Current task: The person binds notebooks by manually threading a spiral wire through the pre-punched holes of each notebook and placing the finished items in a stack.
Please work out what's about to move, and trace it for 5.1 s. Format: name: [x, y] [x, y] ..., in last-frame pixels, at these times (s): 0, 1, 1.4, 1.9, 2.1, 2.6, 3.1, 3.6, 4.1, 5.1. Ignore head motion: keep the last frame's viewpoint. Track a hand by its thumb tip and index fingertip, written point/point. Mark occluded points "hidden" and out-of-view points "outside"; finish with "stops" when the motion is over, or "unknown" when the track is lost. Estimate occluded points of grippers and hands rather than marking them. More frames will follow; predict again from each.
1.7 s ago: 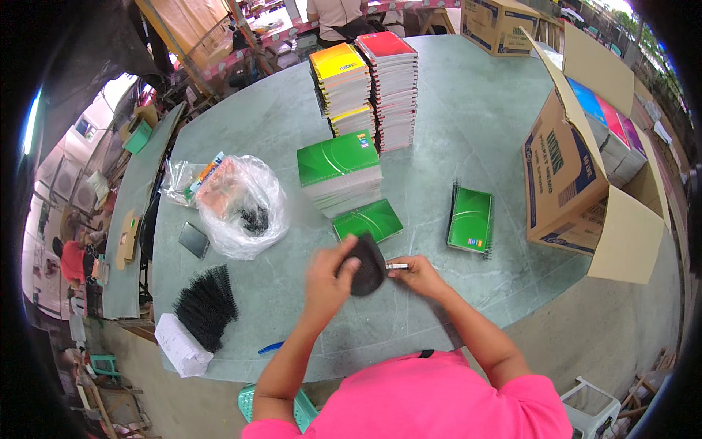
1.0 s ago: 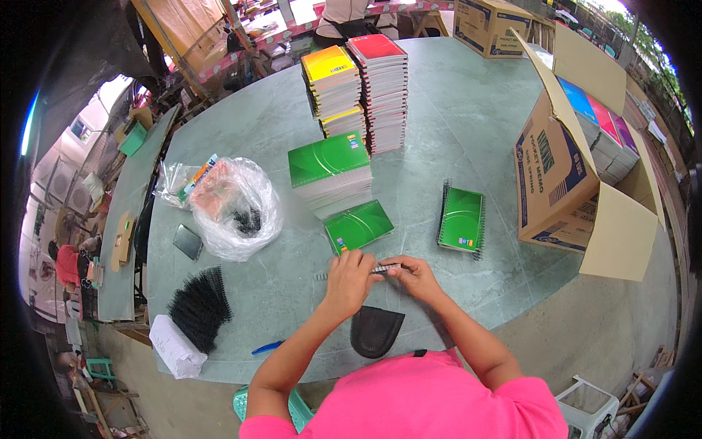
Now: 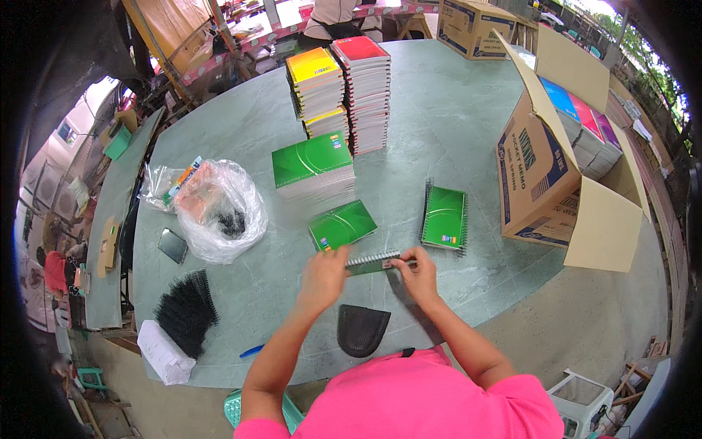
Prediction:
green notebook: [369, 264] [446, 213] stops
green notebook: [342, 226] [343, 225] [369, 261] [355, 261] [356, 263] [352, 260] [351, 260] [356, 262] [363, 263] [354, 261]
black spiral wire: [365, 259] [428, 212] stops
black spiral wire: hidden hidden hidden hidden hidden [238, 284] [231, 295] [314, 297] [308, 290] [305, 276]
left hand: [351, 273]/[348, 263] [335, 252]/[332, 237] [336, 282]/[339, 278] [226, 285]/[219, 287] [227, 281]/[221, 282] [252, 283]/[242, 280] [240, 288]/[233, 281] [330, 286]/[326, 275] [328, 274]/[324, 270] [318, 277]/[311, 269]
right hand: [394, 263]/[397, 260] [450, 223]/[464, 199] [376, 254]/[373, 246] [352, 267]/[358, 265] [347, 268]/[354, 266] [341, 265]/[342, 259] [341, 264]/[341, 260] [344, 267]/[341, 262] [337, 274]/[346, 267] [327, 274]/[327, 262]

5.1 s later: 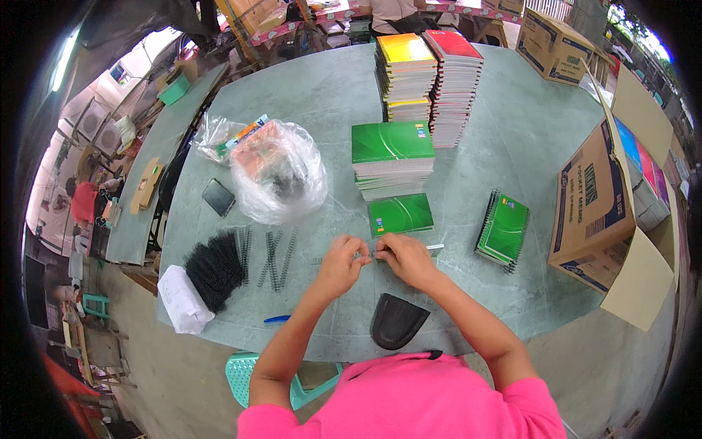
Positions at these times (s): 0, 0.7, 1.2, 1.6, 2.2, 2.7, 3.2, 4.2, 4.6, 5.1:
black rubber pad: [398, 322] [365, 257] [381, 258] [398, 280] [410, 261] [400, 314] [394, 310] stops
green notebook: [409, 254] [404, 255] [408, 257] [408, 259] [415, 262] [409, 261] [405, 263] [457, 256] [507, 225] [505, 226]
black spiral wire: [353, 257] [377, 248] [396, 251] [395, 247] [401, 251] [403, 254] [402, 259] [457, 253] [525, 231] [522, 233]
left hand: [366, 261]/[361, 252] [356, 263]/[357, 238] [366, 260]/[370, 240] [386, 275]/[394, 259] [396, 264]/[398, 244] [408, 293]/[410, 277] [428, 273]/[431, 264] [425, 253]/[421, 235] [404, 245]/[401, 224] [395, 255]/[400, 240]
right hand: [376, 260]/[380, 248] [414, 258]/[411, 249] [417, 261]/[414, 253] [418, 269]/[413, 257] [424, 272]/[413, 258] [416, 270]/[411, 257] [417, 272]/[413, 272] [471, 266]/[470, 245] [480, 256]/[496, 232] [453, 256]/[466, 235]

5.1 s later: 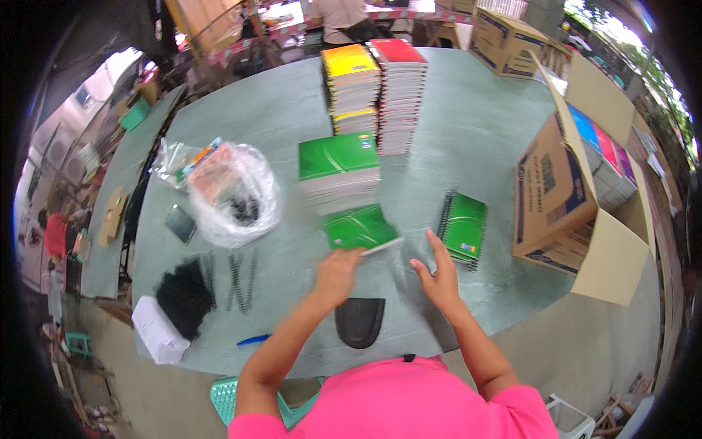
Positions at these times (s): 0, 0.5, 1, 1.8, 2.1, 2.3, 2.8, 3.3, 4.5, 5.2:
black rubber pad: [360, 322] [360, 322] [360, 322] [360, 322] [360, 322] [360, 322] [360, 322] [360, 322] [362, 320] [324, 266]
green notebook: [364, 232] [379, 263] [381, 268] [375, 268] [373, 269] [373, 270] [370, 271] [363, 272] [357, 272] [369, 270]
black spiral wire: hidden [252, 279] [330, 289] [314, 284] [313, 286] [313, 285] [311, 286] [311, 276] [300, 270] [342, 269]
left hand: [356, 265]/[360, 250] [264, 267]/[256, 263] [336, 289]/[333, 271] [334, 278]/[331, 271] [327, 276]/[324, 272] [328, 274]/[324, 275] [325, 275]/[323, 278] [313, 286]/[310, 274] [356, 314]/[348, 298] [326, 280]/[330, 260]
right hand: [414, 261]/[425, 239] [365, 269]/[373, 263] [349, 273]/[356, 264] [343, 274]/[349, 270] [341, 276]/[342, 270] [339, 277]/[342, 270] [339, 278]/[341, 272] [329, 280]/[333, 271] [342, 274]/[341, 260] [374, 273]/[370, 264]

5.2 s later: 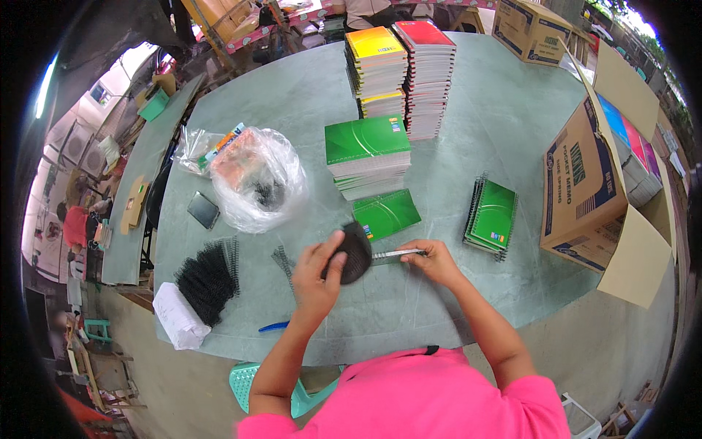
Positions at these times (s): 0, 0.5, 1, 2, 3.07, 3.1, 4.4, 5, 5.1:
black rubber pad: [350, 254] [378, 264] [391, 330] [383, 325] stops
green notebook: [395, 257] [398, 263] [384, 257] [380, 264] [493, 209] stops
green notebook: [386, 214] [386, 214] [386, 214] [386, 214] [383, 213] [380, 214] [418, 247] [409, 253] [407, 252]
black spiral wire: [367, 257] [378, 260] [376, 251] [374, 261] [475, 205] stops
black spiral wire: [288, 279] [288, 279] [288, 279] [288, 279] [288, 279] [288, 279] [277, 264] [349, 260] [351, 257]
left hand: [351, 268]/[356, 247] [373, 278]/[380, 260] [391, 312]/[392, 297] [405, 269]/[408, 257] [381, 240]/[379, 221] [379, 241]/[377, 224] [295, 256]/[289, 249] [369, 257]/[364, 252] [366, 258]/[361, 253]
right hand: [400, 260]/[396, 251] [397, 271]/[391, 260] [395, 267]/[389, 254] [401, 267]/[403, 267] [496, 222]/[517, 204] [495, 223]/[517, 202] [397, 252]/[399, 245] [383, 260]/[381, 251] [384, 262]/[381, 251]

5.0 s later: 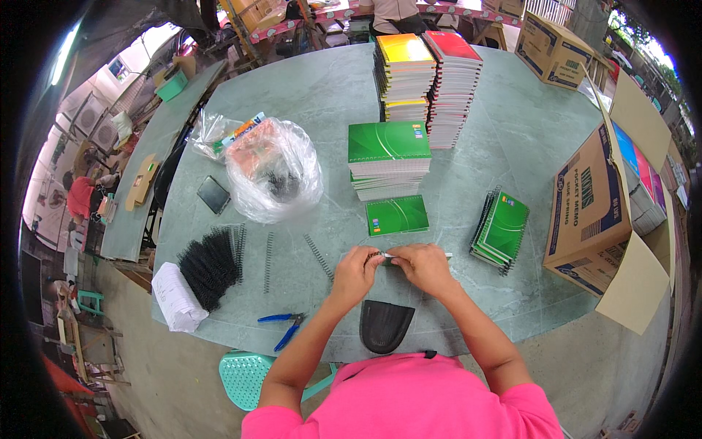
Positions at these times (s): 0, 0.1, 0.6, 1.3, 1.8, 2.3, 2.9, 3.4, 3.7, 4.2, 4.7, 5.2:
black rubber pad: [385, 326] [385, 326] [385, 326] [385, 327] [375, 241] [398, 243] [401, 317] stops
green notebook: [418, 258] [416, 257] [420, 255] [413, 252] [415, 252] [418, 258] [409, 258] [413, 261] [405, 259] [406, 260] [510, 220] [504, 221]
black spiral wire: [360, 259] [361, 256] [360, 254] [355, 244] [393, 245] [408, 250] [405, 251] [407, 258] [404, 254] [403, 255] [524, 230] [519, 228]
left hand: [379, 258]/[374, 253] [375, 259]/[370, 254] [375, 262]/[370, 248] [387, 311]/[382, 297] [372, 258]/[378, 240] [391, 255]/[400, 238] [411, 290]/[410, 275] [419, 269]/[418, 252] [435, 273]/[439, 261] [433, 275]/[437, 266] [404, 239]/[402, 223] [384, 247]/[389, 232]
right hand: [392, 263]/[391, 253] [392, 264]/[391, 254] [387, 260]/[390, 249] [405, 253]/[408, 242] [422, 256]/[420, 249] [418, 267]/[416, 257] [420, 264]/[416, 252] [420, 268]/[415, 262] [424, 269]/[421, 271] [424, 273]/[419, 272] [484, 249]/[494, 227] [473, 254]/[486, 229]

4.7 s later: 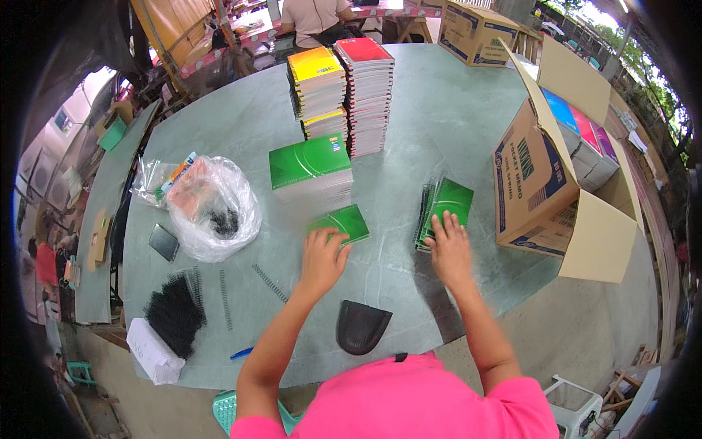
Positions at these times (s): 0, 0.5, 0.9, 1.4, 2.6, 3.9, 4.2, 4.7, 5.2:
black rubber pad: [362, 326] [362, 326] [362, 326] [362, 326] [362, 326] [362, 326] [362, 326] [328, 300] [344, 302]
green notebook: [338, 226] [335, 231] [381, 265] [361, 269] [366, 277] [362, 268] stops
black spiral wire: [272, 285] [272, 285] [272, 285] [275, 296] [303, 283] [302, 279] [298, 279] [312, 268] [350, 260]
left hand: [346, 250]/[341, 235] [330, 262]/[333, 247] [299, 271]/[289, 268] [299, 291]/[294, 272] [323, 281]/[317, 279] [322, 285]/[317, 280] [350, 305]/[340, 295] [317, 295]/[316, 268] [337, 295]/[343, 276]
right hand: [429, 242]/[435, 219] [420, 250]/[426, 223] [375, 259]/[380, 236] [341, 275]/[343, 269] [329, 282]/[328, 272] [333, 280]/[334, 267] [339, 279]/[335, 263] [366, 272]/[362, 262] [368, 281]/[362, 270]

